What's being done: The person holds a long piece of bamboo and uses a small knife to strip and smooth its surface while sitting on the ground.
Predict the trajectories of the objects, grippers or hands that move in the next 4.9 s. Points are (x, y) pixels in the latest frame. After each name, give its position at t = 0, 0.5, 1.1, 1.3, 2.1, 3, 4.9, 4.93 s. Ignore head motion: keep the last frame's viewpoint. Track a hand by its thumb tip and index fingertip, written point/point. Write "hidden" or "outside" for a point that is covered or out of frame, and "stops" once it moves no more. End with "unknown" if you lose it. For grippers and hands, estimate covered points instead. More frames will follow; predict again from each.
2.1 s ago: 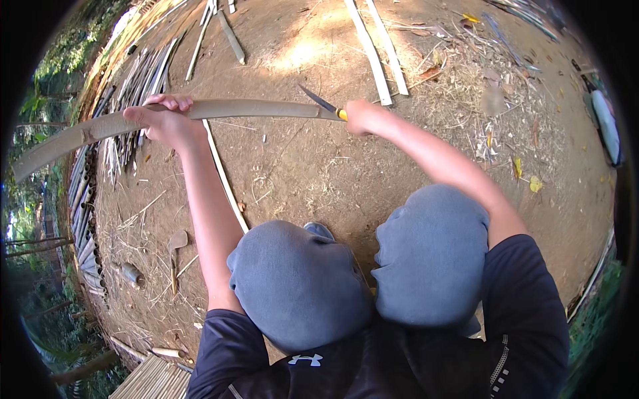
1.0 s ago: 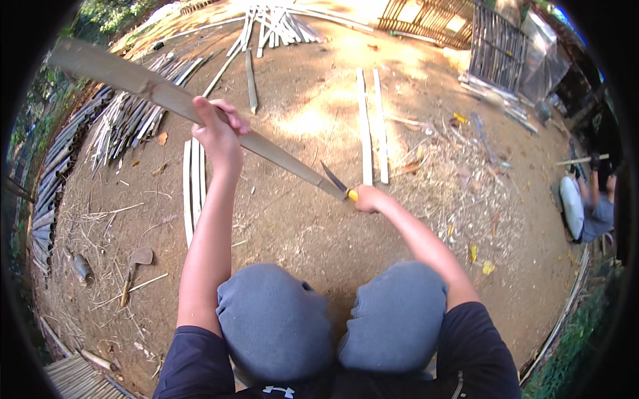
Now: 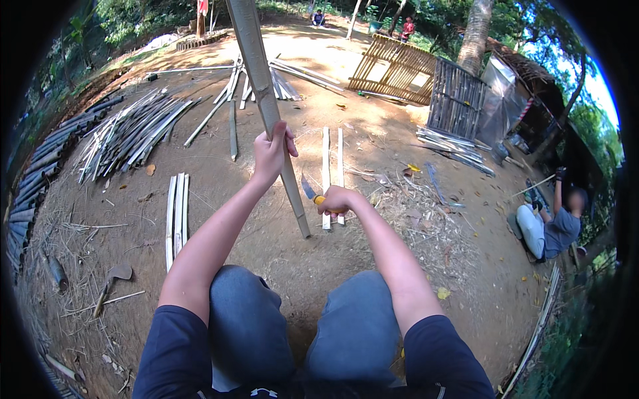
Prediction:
long split bamboo strip: (274, 128) (288, 119) (260, 122) (251, 136) (251, 138) (251, 141) (244, 140) (245, 140)
small yellow-handled knife: (316, 199) (319, 204) (316, 206) (315, 205) (313, 197) (291, 182) (275, 170) (279, 172)
left hand: (281, 121)/(290, 137) (296, 126)/(305, 143) (249, 92)/(264, 97) (228, 80)/(241, 84) (213, 86)/(234, 92) (213, 88)/(234, 97) (203, 83)/(226, 96) (203, 83)/(226, 96)
right hand: (322, 213)/(327, 213) (325, 221)/(331, 220) (323, 221)/(327, 222) (321, 220)/(325, 221) (316, 213)/(321, 212) (298, 204)/(299, 201) (290, 192)/(286, 184) (291, 193)/(289, 185)

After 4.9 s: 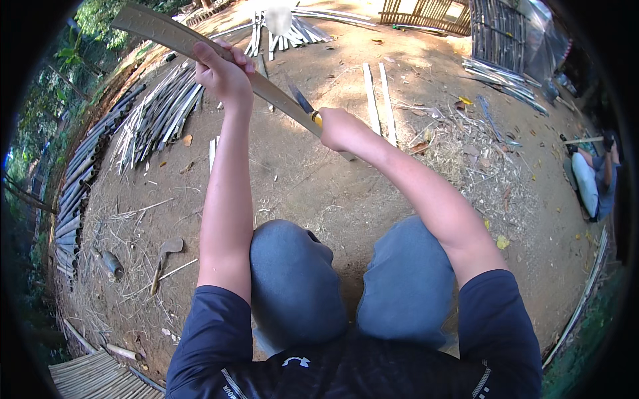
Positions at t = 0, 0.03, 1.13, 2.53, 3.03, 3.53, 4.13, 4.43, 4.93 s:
long split bamboo strip: (262, 87) (263, 86) (269, 86) (266, 92) (270, 93) (265, 93) (256, 89) (261, 87) (282, 82)
small yellow-handled knife: (312, 113) (316, 114) (331, 119) (349, 121) (344, 124) (349, 130) (337, 130) (345, 136) (360, 101)
left hand: (194, 43)/(229, 47) (194, 43)/(229, 47) (207, 33)/(237, 41) (200, 39)/(230, 48) (207, 37)/(236, 49) (198, 44)/(226, 54) (186, 53)/(225, 54) (182, 54)/(221, 54) (213, 45)/(247, 46)
right hand: (332, 134)/(327, 126) (334, 135)/(330, 126) (342, 138)/(346, 129) (358, 140)/(361, 132) (347, 128)/(348, 135) (355, 128)/(358, 142) (345, 139)/(350, 138) (360, 145)/(361, 147) (341, 111)/(350, 117)

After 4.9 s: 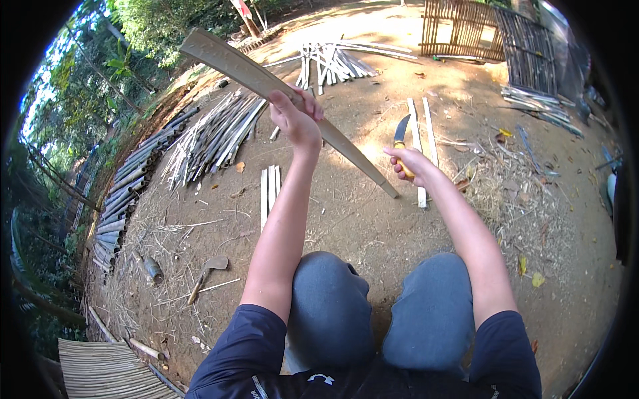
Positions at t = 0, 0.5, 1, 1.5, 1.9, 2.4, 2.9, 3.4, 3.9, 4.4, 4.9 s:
long split bamboo strip: (326, 131) (325, 117) (312, 123) (309, 122) (320, 136) (299, 172) (300, 180) (297, 180) (291, 183) (294, 181) (306, 181)
small yellow-handled knife: (399, 144) (383, 134) (384, 136) (402, 174) (399, 180) (380, 196) (370, 194) (369, 198) (367, 198) (377, 196) (386, 196)
left hand: (264, 96)/(294, 95) (291, 96)/(319, 93) (275, 91)/(308, 88) (269, 102)/(283, 89) (322, 123)/(331, 137) (318, 154)/(316, 176) (319, 161)/(317, 185) (314, 162)/(311, 185) (311, 166)/(310, 187) (311, 165)/(310, 185) (303, 163)/(302, 183)
right hand: (382, 153)/(391, 158) (361, 155)/(375, 147) (370, 156)/(382, 151) (392, 181)/(397, 187) (394, 192)/(398, 194) (384, 211)/(389, 207) (388, 208)/(385, 205) (387, 211)/(384, 208) (385, 210)/(383, 205) (387, 209)/(385, 207) (392, 209)/(390, 209)

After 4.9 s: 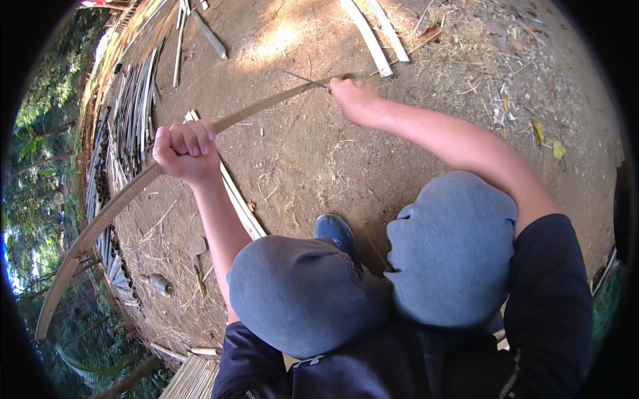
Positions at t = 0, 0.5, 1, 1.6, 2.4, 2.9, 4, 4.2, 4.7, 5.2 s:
long split bamboo strip: (180, 152) (178, 145) (174, 146) (175, 149) (179, 155) (190, 141) (186, 149) (186, 149) (189, 143) (184, 141)
small yellow-handled knife: (324, 85) (340, 88) (333, 79) (362, 89) (349, 115) (341, 108) (340, 109) (338, 107) (357, 104) (360, 103)
left hand: (158, 132)/(177, 158) (153, 133)/(171, 158) (148, 131)/(166, 156) (144, 124)/(165, 152) (140, 148)/(158, 172) (132, 139)/(149, 163) (134, 148)/(149, 168) (133, 149)/(148, 170) (133, 144)/(148, 169) (127, 142)/(146, 155)
right hand: (341, 99)/(338, 99) (350, 106)/(348, 104) (346, 92)/(347, 92) (371, 106)/(374, 103) (362, 133)/(362, 121) (357, 128)/(357, 116) (362, 125)/(361, 118) (359, 125)/(360, 118) (374, 125)/(374, 119) (370, 123)/(371, 113)

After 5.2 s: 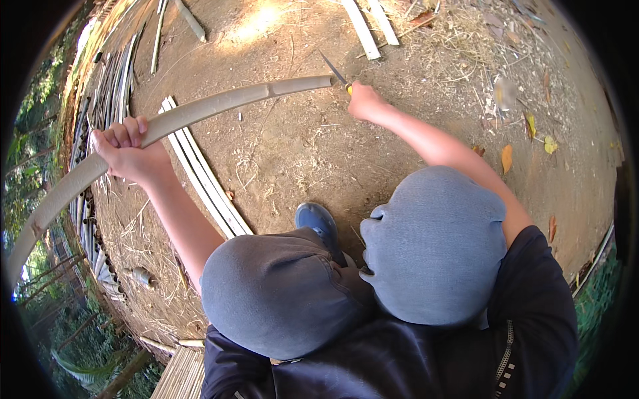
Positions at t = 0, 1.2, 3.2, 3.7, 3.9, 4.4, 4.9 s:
long split bamboo strip: (155, 130) (169, 128) (159, 136) (160, 132) (161, 132) (156, 120) (145, 110)
small yellow-handled knife: (345, 85) (306, 89) (316, 94) (324, 88) (334, 85) (341, 77) (336, 85)
left hand: (95, 136)/(115, 148) (107, 116)/(129, 133) (105, 134)/(124, 161) (101, 131)/(119, 157) (101, 129)/(120, 156) (92, 130)/(113, 135) (97, 113)/(101, 114)
right hand: (356, 105)/(357, 96) (330, 104)/(325, 95) (345, 109)/(341, 106) (349, 100)/(347, 94) (359, 97)/(355, 92) (353, 94)/(354, 88) (344, 105)/(345, 96)

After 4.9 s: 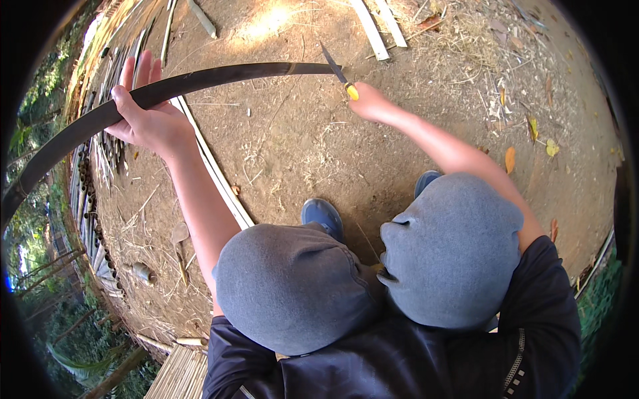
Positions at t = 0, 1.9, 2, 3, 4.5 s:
long split bamboo strip: (160, 92) (179, 118) (180, 117) (180, 108) (181, 112)
small yellow-handled knife: (345, 83) (307, 81) (305, 82) (317, 73) (297, 81)
left hand: (111, 90)/(115, 93) (129, 124)/(127, 137) (129, 125)/(128, 138) (123, 116)/(123, 126) (128, 118)/(132, 132)
right hand: (353, 102)/(354, 94) (327, 93)/(327, 92) (327, 94)/(328, 93) (340, 90)/(339, 83) (320, 94)/(319, 89)

